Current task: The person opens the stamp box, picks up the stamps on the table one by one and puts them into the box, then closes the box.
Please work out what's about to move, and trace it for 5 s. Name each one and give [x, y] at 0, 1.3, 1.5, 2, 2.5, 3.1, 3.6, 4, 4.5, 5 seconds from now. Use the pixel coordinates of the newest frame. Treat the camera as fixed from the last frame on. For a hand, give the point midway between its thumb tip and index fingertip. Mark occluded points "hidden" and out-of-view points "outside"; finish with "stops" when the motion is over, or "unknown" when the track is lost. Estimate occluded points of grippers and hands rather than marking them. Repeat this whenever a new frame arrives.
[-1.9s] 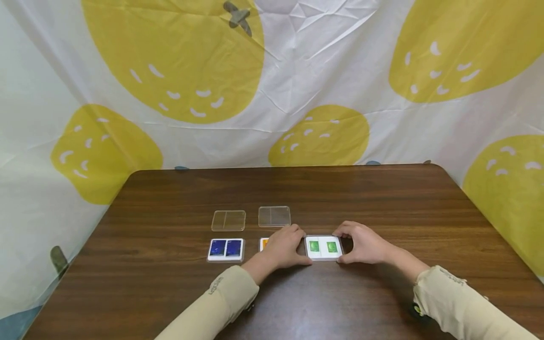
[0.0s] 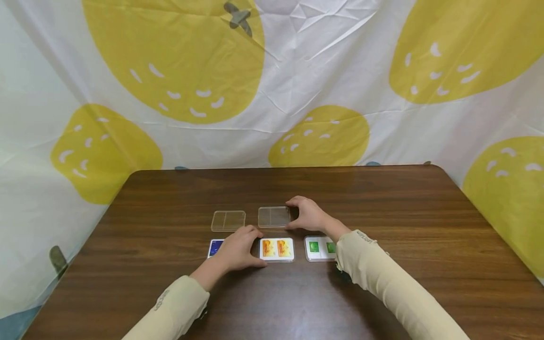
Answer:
clear plastic lid: [275, 217] [276, 217] [278, 218] [280, 244] [278, 248] stops
left hand: [268, 246] [269, 246] [267, 246] [266, 247] [266, 246] [266, 246] [266, 246] [247, 243] [217, 248] [220, 248]
right hand: [288, 213] [288, 215] [291, 218] [294, 239] [291, 244] [290, 245] [289, 244] [280, 229] [257, 219] [245, 216]

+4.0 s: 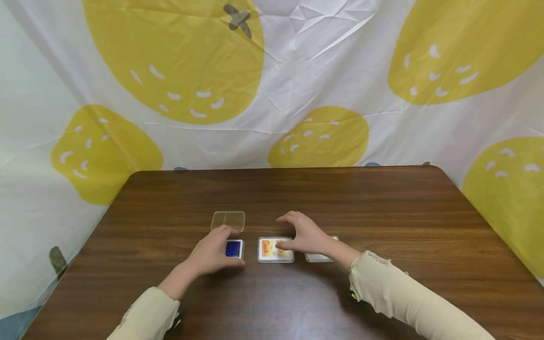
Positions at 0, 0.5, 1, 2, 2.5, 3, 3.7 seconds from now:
clear plastic lid: [228, 221] [228, 221] [228, 221] [230, 228] [226, 249] [225, 250] hidden
left hand: [247, 243] [217, 248] stops
right hand: [280, 229] [257, 219] [245, 217] [247, 227] [248, 247] [244, 247] unknown

